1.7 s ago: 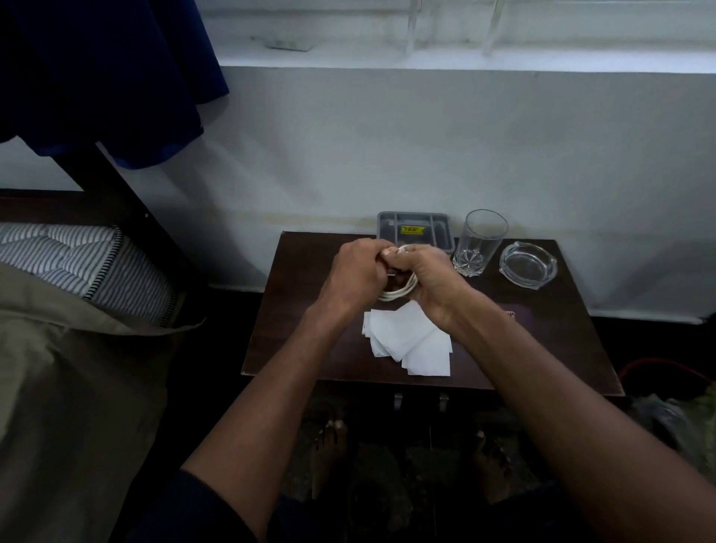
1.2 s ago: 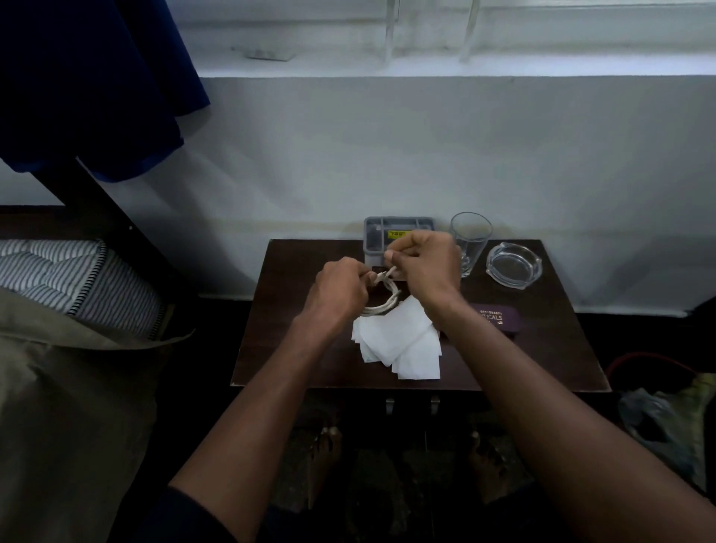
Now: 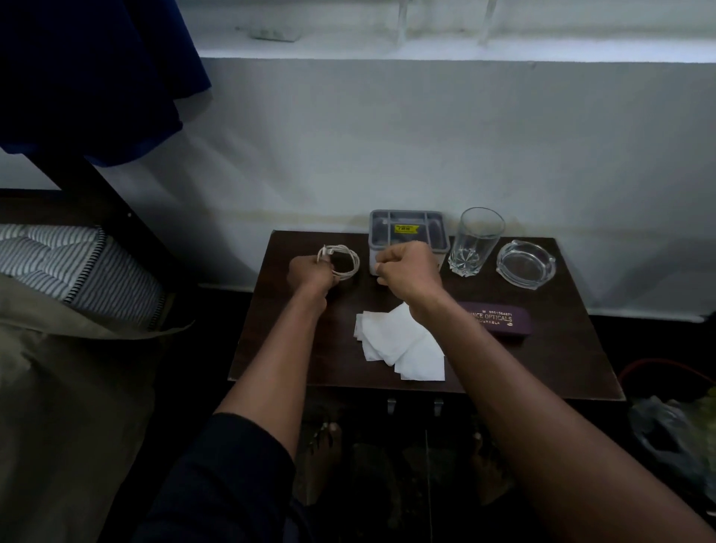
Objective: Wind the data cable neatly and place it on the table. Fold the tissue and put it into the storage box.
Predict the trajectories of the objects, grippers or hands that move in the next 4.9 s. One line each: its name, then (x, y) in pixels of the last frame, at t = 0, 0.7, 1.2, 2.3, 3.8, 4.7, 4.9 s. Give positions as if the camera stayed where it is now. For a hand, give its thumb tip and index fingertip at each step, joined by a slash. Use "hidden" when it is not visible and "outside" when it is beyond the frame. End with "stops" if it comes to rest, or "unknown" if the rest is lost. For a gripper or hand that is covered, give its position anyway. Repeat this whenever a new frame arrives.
bunch of white tissues: (401, 341) (401, 341) (418, 340) (410, 327) (394, 318) (392, 313) (397, 305)
left hand: (327, 261)/(332, 262) (319, 254)/(319, 239) (414, 316)/(410, 327) (404, 289)/(395, 272) (372, 290)/(368, 284) (362, 283)/(368, 283) (362, 275)/(368, 274)
right hand: (382, 270)/(373, 268) (373, 280)/(364, 271) (431, 323)/(433, 301) (437, 297)/(431, 291) (415, 309)/(430, 304) (417, 293)/(421, 293) (433, 277)/(437, 279)

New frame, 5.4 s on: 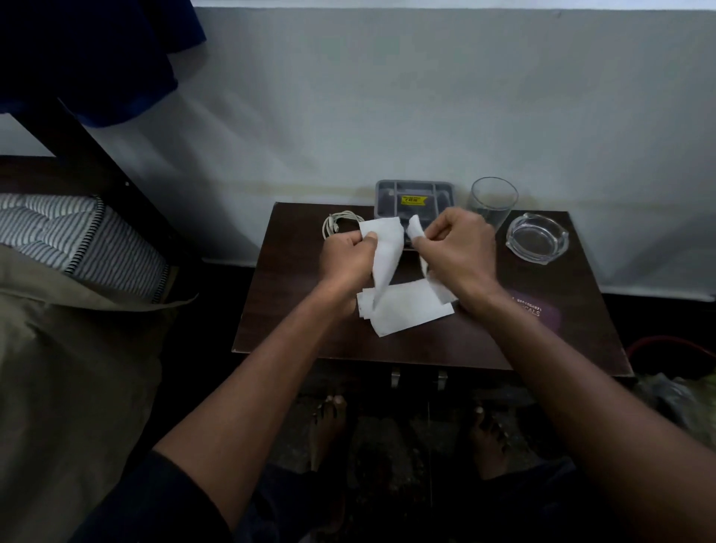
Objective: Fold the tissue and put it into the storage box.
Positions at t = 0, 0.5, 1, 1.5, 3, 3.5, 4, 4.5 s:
bunch of white tissues: (396, 274) (392, 279) (377, 283) (388, 304) (371, 191) (374, 158) (387, 169) (388, 169)
left hand: (371, 237)/(380, 251) (378, 236)/(389, 258) (361, 252)/(355, 253) (389, 291)/(395, 288) (365, 185)/(359, 192) (377, 182)/(381, 177) (370, 218)/(385, 189) (372, 222)/(383, 191)
right hand: (421, 242)/(425, 242) (389, 247)/(392, 252) (414, 311)/(409, 274) (409, 288)/(402, 283) (415, 208)/(426, 191) (411, 205)/(393, 177) (407, 222)/(385, 189) (404, 217)/(381, 197)

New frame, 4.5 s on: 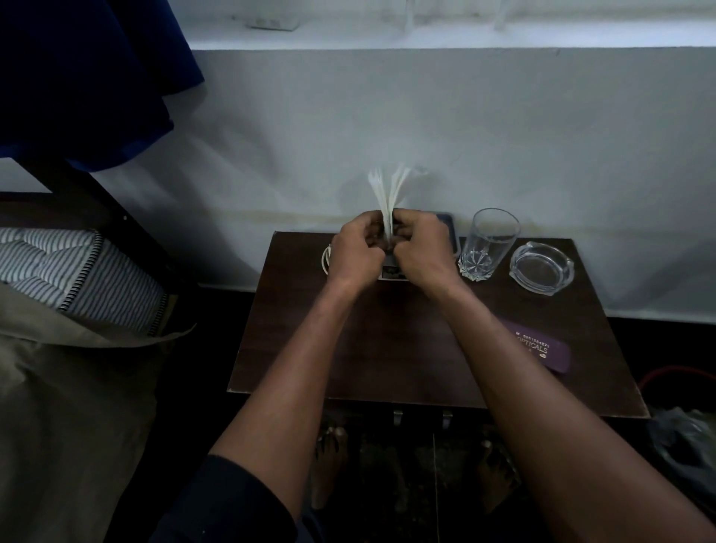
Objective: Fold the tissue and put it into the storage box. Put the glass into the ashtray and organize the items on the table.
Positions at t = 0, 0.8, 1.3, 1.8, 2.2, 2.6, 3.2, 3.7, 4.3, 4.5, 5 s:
bunch of white tissues: (387, 202) (380, 215) (393, 219) stops
clear drinking glass: (488, 244) (488, 244) (488, 244) (494, 235) (495, 238) (527, 217) (547, 239) (545, 238) (540, 243) stops
round glass ashtray: (541, 268) (541, 268) (541, 268) (534, 266) (525, 265) stops
purple eyeglass case: (534, 346) (534, 346) (534, 346) (534, 346) (534, 346) (534, 346) (534, 346) (534, 346) (519, 339) (494, 333) (473, 303)
left hand: (372, 256)/(383, 223) (367, 232)/(364, 198) (458, 236)/(468, 213) (516, 250)/(477, 202) (519, 250)/(481, 203) (552, 227)/(500, 176) (572, 255)/(532, 197) (561, 264)/(513, 197) (511, 345)/(518, 306) (479, 362)/(489, 310) (453, 324)/(445, 292)
right hand: (404, 251)/(381, 230) (401, 248)/(380, 227) (511, 225)/(491, 208) (521, 292)/(567, 253) (511, 287)/(571, 240) (505, 278)/(581, 233) (522, 260)/(559, 239) (514, 271)/(554, 244) (512, 372)/(525, 329) (503, 354)/(497, 324) (500, 315)/(507, 295)

